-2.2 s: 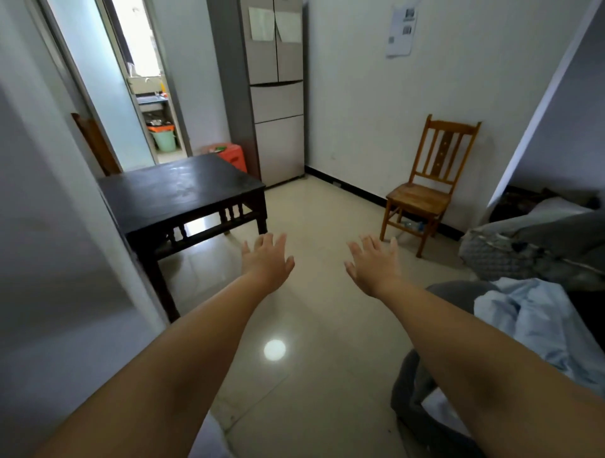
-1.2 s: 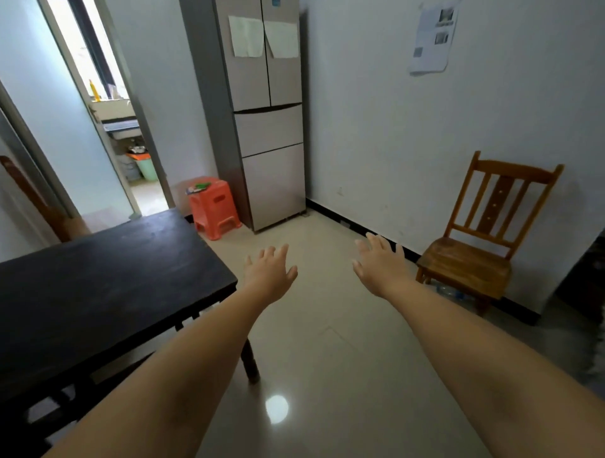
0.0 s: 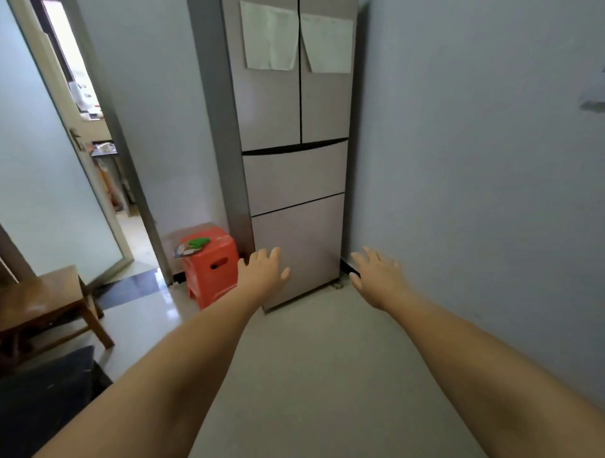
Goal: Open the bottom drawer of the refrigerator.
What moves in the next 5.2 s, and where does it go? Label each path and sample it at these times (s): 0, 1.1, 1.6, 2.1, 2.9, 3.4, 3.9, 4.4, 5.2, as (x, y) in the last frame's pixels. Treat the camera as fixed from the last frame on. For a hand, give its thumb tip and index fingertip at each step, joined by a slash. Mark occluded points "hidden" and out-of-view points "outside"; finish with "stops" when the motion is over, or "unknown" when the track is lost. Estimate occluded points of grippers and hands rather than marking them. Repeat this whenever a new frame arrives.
refrigerator compartment door: (298, 177) (298, 177) (297, 178) (301, 183) (356, 198) (379, 187) (380, 188) (378, 182) (378, 182)
left hand: (288, 267)/(277, 249) (278, 180)/(268, 178) (256, 170)/(245, 177) (257, 167)/(251, 172) (347, 164)/(358, 154) (403, 159)/(406, 149) (411, 157)/(412, 148) (384, 170)/(383, 166) (289, 177)/(291, 179)
right hand: (351, 271)/(354, 251) (314, 179)/(313, 173) (279, 160)/(277, 151) (281, 166)/(278, 156) (355, 167)/(362, 157) (412, 159)/(416, 151) (422, 159)/(425, 149) (395, 162)/(390, 163) (311, 175)/(309, 179)

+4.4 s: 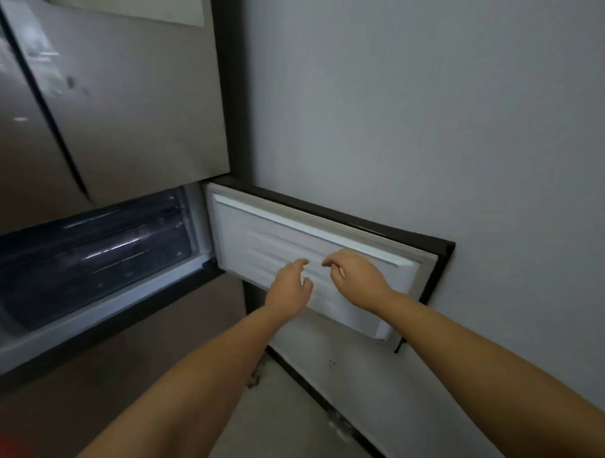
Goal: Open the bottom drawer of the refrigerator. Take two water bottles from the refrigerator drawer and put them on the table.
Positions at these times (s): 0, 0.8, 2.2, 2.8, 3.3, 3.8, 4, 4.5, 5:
clear plastic refrigerator drawer: (99, 264) (99, 264) (135, 290) (134, 304) stops
water bottle with red and white label: hidden hidden (89, 309) (89, 309) (89, 309) (99, 308) (104, 306) (103, 271) (177, 272)
water bottle with red and white label: hidden hidden (167, 280) (167, 280) (167, 280) (161, 284) (173, 284) (169, 254) (249, 263)
left hand: (308, 278)/(307, 261) (83, 289)/(93, 289) (84, 346)/(85, 333) (122, 345)/(129, 340) (125, 281)/(112, 278) (120, 329)/(105, 306) (123, 327)/(107, 304) (130, 287)/(111, 273) (207, 263)/(191, 254)
right hand: (334, 266)/(323, 264) (151, 266)/(149, 273) (187, 288)/(177, 286) (199, 299)/(190, 304) (174, 250)/(185, 259) (149, 269)/(174, 270) (159, 282)/(185, 285) (171, 227)/(172, 243) (238, 250)/(254, 244)

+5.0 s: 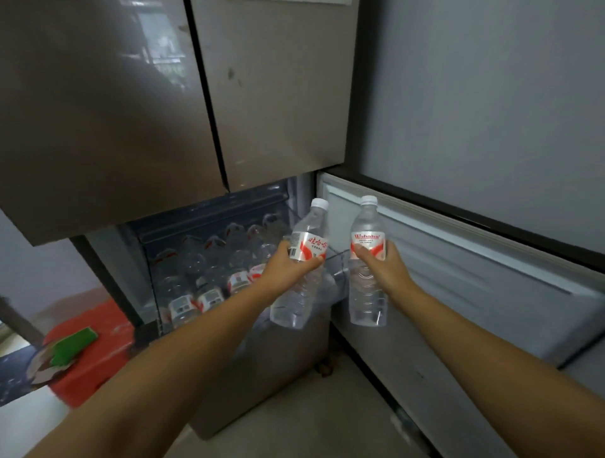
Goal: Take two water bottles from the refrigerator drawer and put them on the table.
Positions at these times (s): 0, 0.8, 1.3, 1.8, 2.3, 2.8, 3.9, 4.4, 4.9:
water bottle with red and white label: (301, 264) (434, 378) outside hidden hidden hidden hidden hidden hidden
water bottle with red and white label: (368, 263) outside hidden hidden hidden hidden hidden hidden hidden
left hand: (322, 256)/(302, 244) (458, 392)/(444, 362) outside unknown
right hand: (353, 246)/(366, 240) (509, 433)/(542, 439) unknown

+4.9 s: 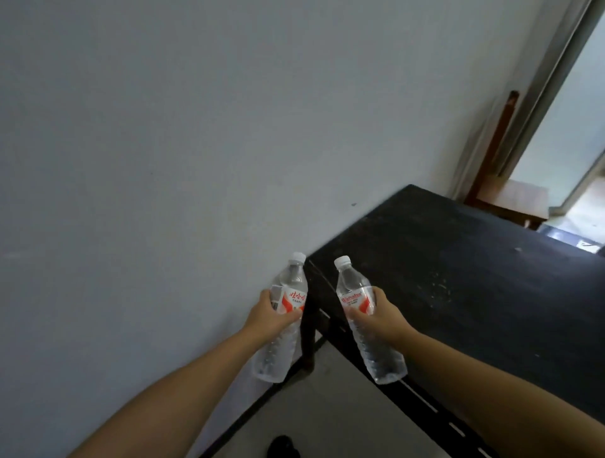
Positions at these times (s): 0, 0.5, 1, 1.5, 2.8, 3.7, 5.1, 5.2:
water bottle with red and white label: (284, 317) (346, 232) (404, 192) (423, 168) (410, 164) hidden hidden hidden
water bottle with red and white label: (367, 321) (400, 253) (458, 200) (458, 174) (446, 174) hidden hidden hidden
left hand: (302, 306)/(282, 293) (363, 244)/(353, 232) (414, 209)/(402, 200) (429, 186)/(419, 177) (351, 209)/(348, 198) (144, 393)/(125, 385) unknown
right hand: (344, 304)/(362, 286) (392, 251)/(412, 252) (446, 209)/(463, 213) (448, 187)/(471, 186) (386, 213)/(386, 213) (183, 345)/(176, 343) unknown

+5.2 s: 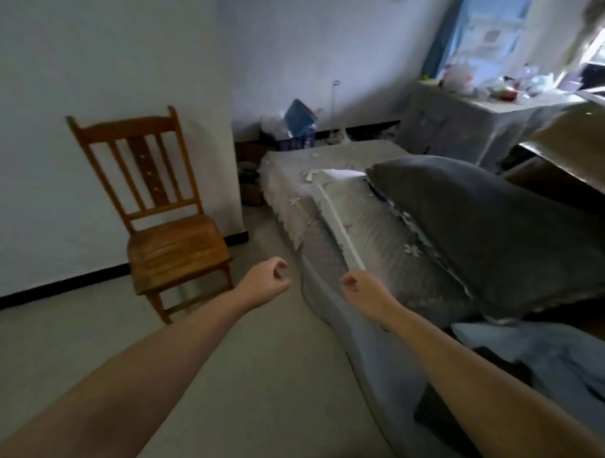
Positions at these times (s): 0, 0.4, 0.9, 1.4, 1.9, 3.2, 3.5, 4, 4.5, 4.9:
left hand: (292, 281)/(288, 268) (137, 277)/(131, 273) outside outside outside outside outside outside outside outside
right hand: (345, 287)/(343, 285) (178, 266)/(176, 267) outside outside outside outside outside outside outside outside

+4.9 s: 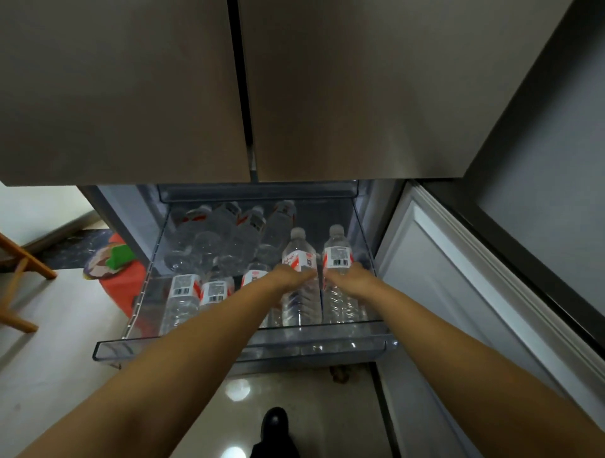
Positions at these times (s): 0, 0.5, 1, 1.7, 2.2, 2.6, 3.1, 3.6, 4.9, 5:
water bottle with red and white label: (301, 279) (299, 267) (320, 285) (366, 428) outside hidden hidden hidden hidden hidden
water bottle with red and white label: (339, 275) (339, 267) (373, 286) outside outside hidden hidden hidden hidden hidden
left hand: (317, 268)/(291, 273) (316, 255)/(313, 262) (341, 268)/(343, 269) (394, 446)/(385, 399) outside unknown
right hand: (324, 271)/(340, 268) (323, 251)/(325, 259) (360, 269)/(351, 265) outside outside unknown

